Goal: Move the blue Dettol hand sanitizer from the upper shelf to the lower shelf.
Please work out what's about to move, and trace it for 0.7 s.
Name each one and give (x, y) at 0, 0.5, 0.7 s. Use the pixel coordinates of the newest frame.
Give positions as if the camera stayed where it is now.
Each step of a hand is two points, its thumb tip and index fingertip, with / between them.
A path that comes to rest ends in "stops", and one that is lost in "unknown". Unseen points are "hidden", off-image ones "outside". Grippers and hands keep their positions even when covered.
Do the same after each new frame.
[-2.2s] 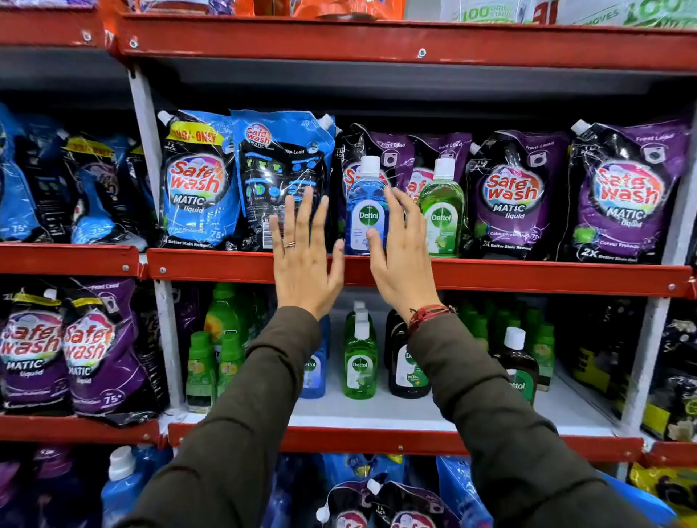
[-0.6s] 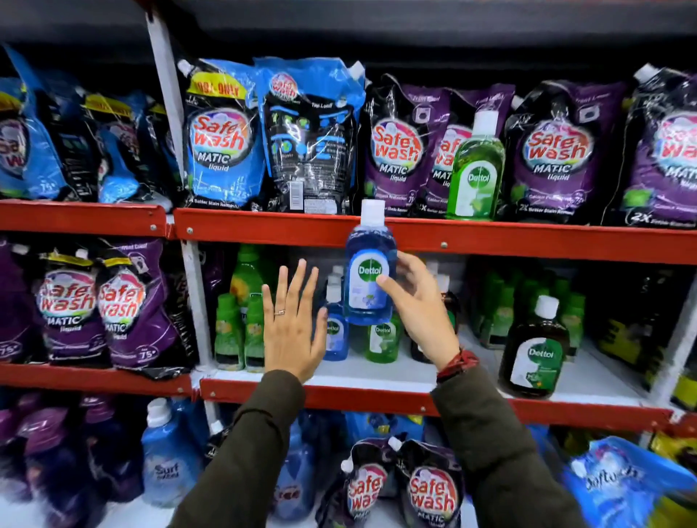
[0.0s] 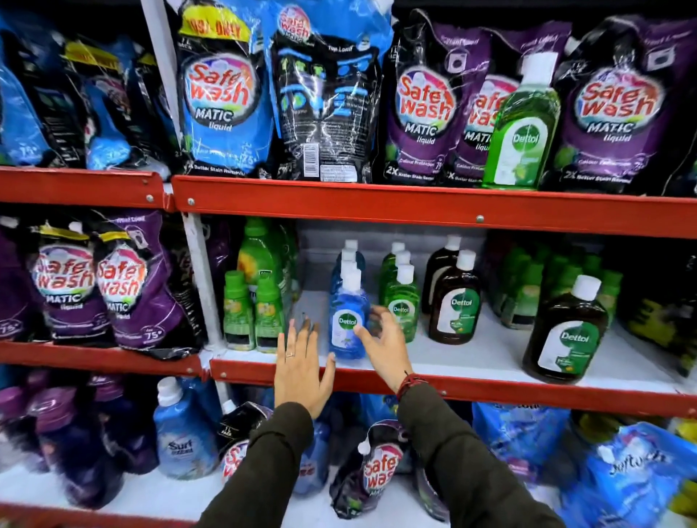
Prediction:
right hand: (358, 329)/(367, 311) (356, 333)/(364, 315) (369, 328)/(380, 302)

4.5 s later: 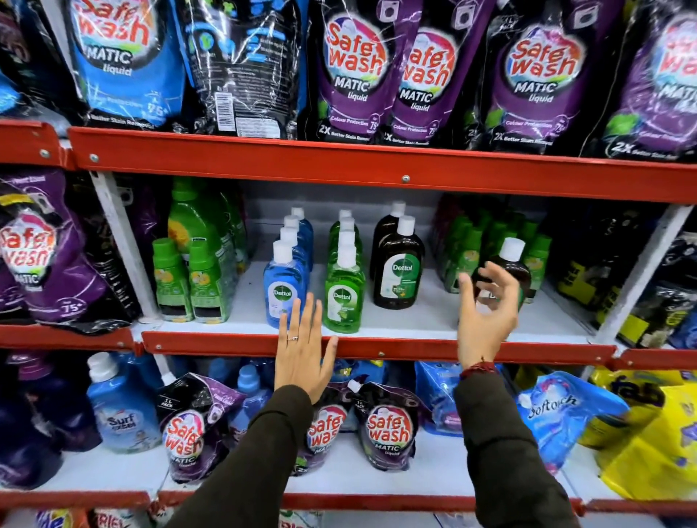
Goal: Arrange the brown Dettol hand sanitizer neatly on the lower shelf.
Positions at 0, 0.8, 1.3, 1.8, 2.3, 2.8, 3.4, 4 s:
brown Dettol bottle: (502, 283) (487, 295) (406, 286) stops
left hand: (331, 338)/(314, 302) (331, 337)/(314, 302) (331, 337)/(314, 301) (377, 335)/(369, 295) (409, 293)/(380, 277) (388, 304)/(380, 284) (332, 285)/(319, 282) (332, 274)/(325, 280)
right hand: (465, 278)/(485, 267) (485, 303)/(499, 289) (408, 294)/(421, 277) (425, 286)/(431, 274) (440, 289)/(426, 279) (440, 288)/(445, 280) (362, 294)/(364, 286) (354, 285)/(354, 280)

